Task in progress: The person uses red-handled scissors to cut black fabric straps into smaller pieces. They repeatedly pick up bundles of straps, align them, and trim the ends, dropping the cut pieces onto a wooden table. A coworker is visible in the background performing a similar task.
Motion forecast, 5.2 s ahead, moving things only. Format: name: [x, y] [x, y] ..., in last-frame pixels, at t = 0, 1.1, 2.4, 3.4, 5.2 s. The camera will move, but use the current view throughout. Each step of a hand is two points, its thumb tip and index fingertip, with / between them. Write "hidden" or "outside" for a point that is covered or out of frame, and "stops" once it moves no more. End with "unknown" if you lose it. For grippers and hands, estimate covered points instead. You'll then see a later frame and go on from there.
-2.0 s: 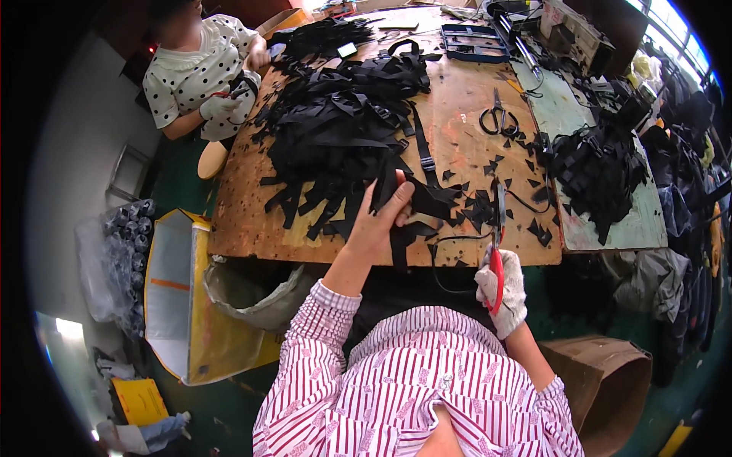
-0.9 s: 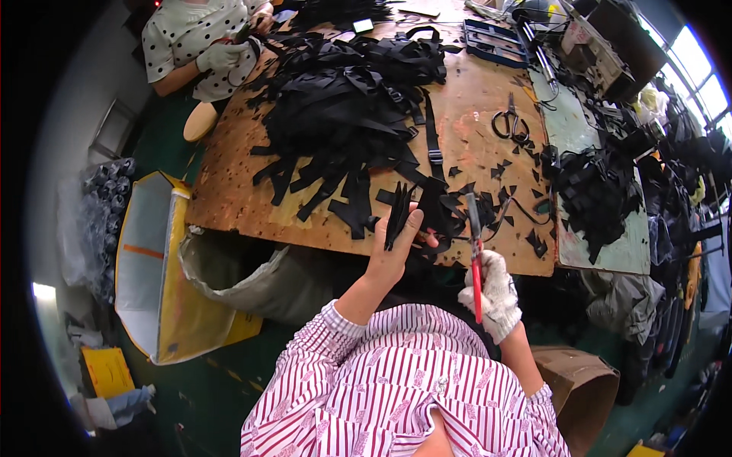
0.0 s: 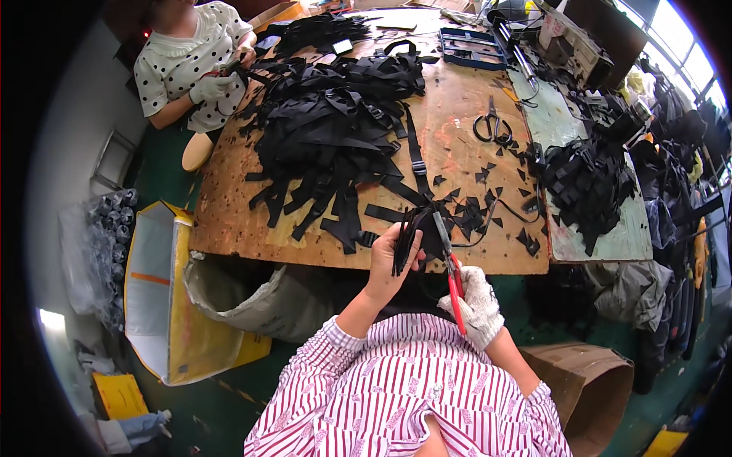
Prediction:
red-handled scissors: [451, 265] [488, 252] [475, 258] [463, 261] [448, 263]
bundle of black fabric straps: [407, 238] [413, 248] [338, 231] [380, 234] [401, 241]
left hand: [422, 234]/[422, 233] [427, 251]/[417, 243] [332, 219]/[347, 207] [389, 225]/[386, 215] [423, 242]/[421, 254]
right hand: [439, 304]/[459, 275] [485, 264]/[477, 263] [468, 270]/[468, 269] [455, 285]/[461, 275] [437, 295]/[456, 263]

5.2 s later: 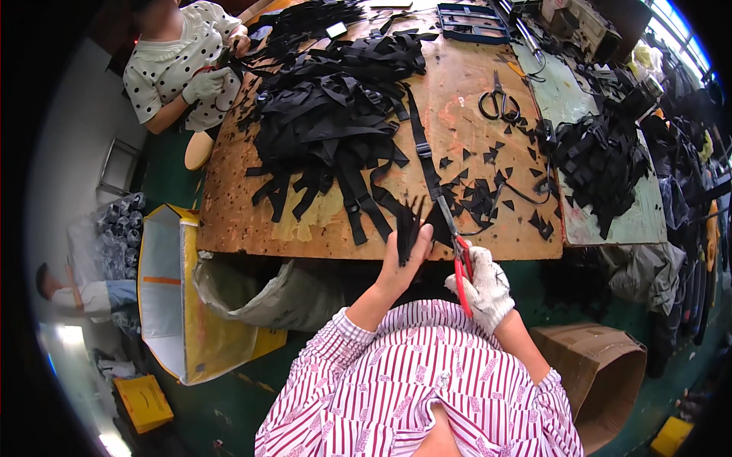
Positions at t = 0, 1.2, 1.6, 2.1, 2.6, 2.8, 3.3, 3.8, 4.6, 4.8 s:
red-handled scissors: [459, 249] [462, 220] [482, 220] [487, 229] [490, 224] [513, 208] [495, 200] [486, 218] [468, 238] [464, 240]
bundle of black fabric straps: [408, 228] [445, 264] [334, 170] [324, 155] [284, 171] [361, 188] [412, 217] [394, 211] [408, 218] [403, 217]
left hand: [431, 229]/[430, 241] [450, 265]/[451, 231] [344, 150]/[350, 156] [326, 140]/[336, 146] [314, 135]/[308, 137] [395, 173]/[387, 161] [448, 219]/[446, 214] [429, 208]/[425, 202] [435, 211]/[432, 208] [430, 210]/[425, 206]
right hand: [448, 283]/[467, 249] [452, 252]/[468, 233] [462, 252]/[477, 238] [469, 261]/[484, 247] [471, 255]/[489, 240] [479, 239]/[503, 219] [463, 235]/[489, 214] [471, 262]/[490, 235] [456, 280]/[478, 242] [453, 279]/[471, 255]

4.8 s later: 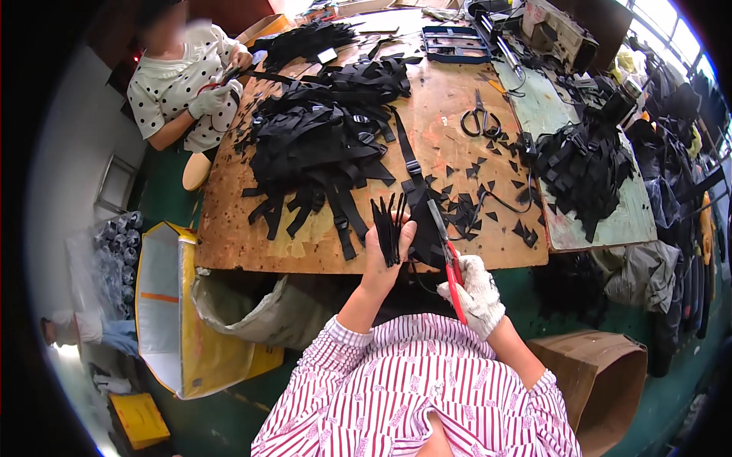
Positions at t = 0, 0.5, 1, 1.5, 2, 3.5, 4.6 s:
red-handled scissors: [448, 251] [451, 250] [481, 232] [480, 214] [477, 209] [447, 261] [465, 231]
bundle of black fabric straps: [389, 231] [398, 235] [403, 245] [421, 254] [387, 246] [382, 247] [419, 259]
left hand: [414, 224]/[410, 220] [419, 228]/[415, 226] [421, 234]/[418, 232] [428, 246]/[431, 239] [411, 250]/[409, 239] [405, 238]/[405, 227] [412, 239]/[425, 236]
right hand: [439, 289]/[456, 265] [442, 283]/[456, 261] [462, 257]/[469, 243] [463, 242]/[476, 223] [455, 242]/[473, 222] [441, 294]/[450, 274] [446, 259]/[456, 241]

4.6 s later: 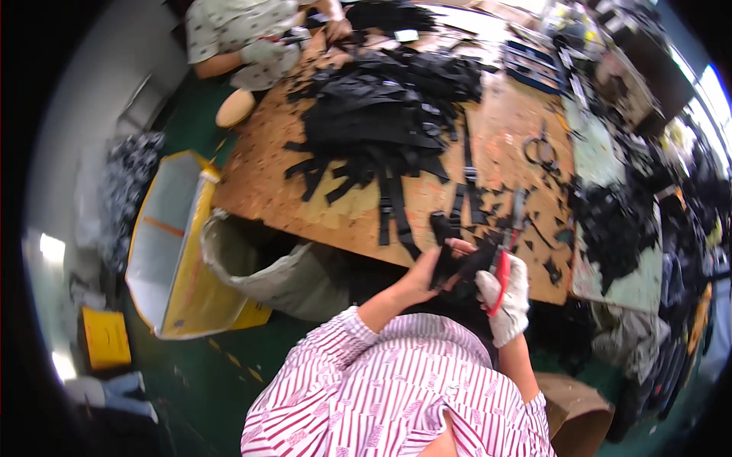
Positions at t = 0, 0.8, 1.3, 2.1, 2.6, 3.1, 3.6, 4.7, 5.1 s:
red-handled scissors: [506, 251] [505, 251] [507, 258] [487, 251] [480, 260] [479, 260] [478, 265] [493, 221] [499, 227]
bundle of black fabric straps: [455, 265] [344, 144] [332, 142] [387, 179] [430, 212] [431, 228] [435, 238] [310, 156] [319, 156]
left hand: [455, 244]/[467, 244] [360, 135]/[363, 137] [341, 131]/[340, 139] [415, 177]/[416, 168] [455, 211]/[453, 214] [449, 237]/[449, 221] [445, 230]/[448, 233] [330, 147]/[332, 143] [331, 149]/[333, 155]
right hand: [480, 273]/[494, 258] [482, 275]/[498, 268] [483, 283]/[498, 276] [467, 286]/[482, 269] [460, 296]/[486, 265] [457, 294]/[482, 271] [465, 289]/[477, 276] [475, 239]/[489, 231] [480, 247]/[494, 240]

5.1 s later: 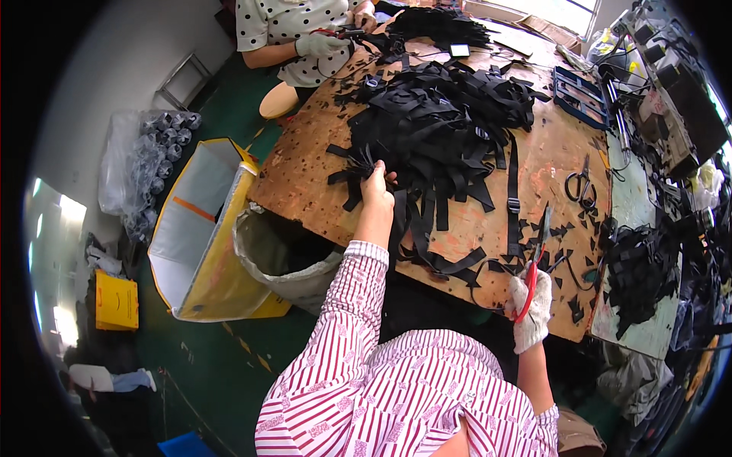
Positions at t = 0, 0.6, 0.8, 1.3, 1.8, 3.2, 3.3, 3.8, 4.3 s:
red-handled scissors: [534, 263] [527, 264] [532, 258] [519, 255] [539, 255] [502, 293] [502, 291] [506, 292] [534, 287]
bundle of black fabric straps: [366, 163] [376, 161] [408, 196] [478, 269] [465, 261] [466, 269] [466, 267] [469, 276] [440, 256]
left hand: [379, 158]/[380, 164] [395, 164]/[389, 163] [416, 184]/[413, 180] [482, 284]/[482, 256] [485, 263]/[487, 255] [452, 257]/[471, 245] [454, 253]/[472, 248] [458, 257]/[473, 254] [442, 267]/[443, 254]
right hand: [514, 279]/[527, 274] [507, 286]/[521, 278] [509, 281]/[527, 268] [495, 277]/[514, 259] [503, 267]/[525, 257] [482, 325]/[511, 293] [482, 324]/[507, 298] [492, 314]/[505, 300] [522, 304]/[523, 295]

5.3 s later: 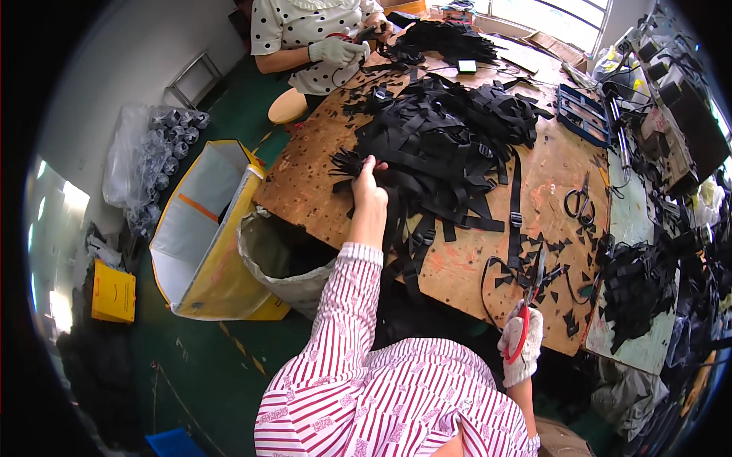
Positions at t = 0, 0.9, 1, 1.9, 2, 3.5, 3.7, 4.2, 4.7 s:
red-handled scissors: [527, 302] [531, 278] [527, 280] [499, 308] [499, 307] [535, 299] [528, 298] [538, 304] [537, 304]
bundle of black fabric straps: [352, 167] [457, 265] [456, 264] [446, 265] [447, 266] [488, 315] [490, 318] [357, 152] [372, 147]
left hand: [371, 155]/[371, 158] [485, 275]/[484, 268] [483, 273]/[482, 266] [475, 266]/[474, 263] [476, 268]/[475, 265] [487, 304]/[494, 300] [494, 318]/[498, 301] [382, 150]/[380, 152] [392, 154]/[386, 152]
right hand: [515, 316]/[517, 313] [502, 298]/[523, 285] [500, 303]/[521, 290] [476, 344]/[510, 311] [476, 343]/[510, 310] [505, 318]/[525, 306] [503, 316]/[520, 305] [514, 320]/[527, 313] [514, 320]/[526, 312]

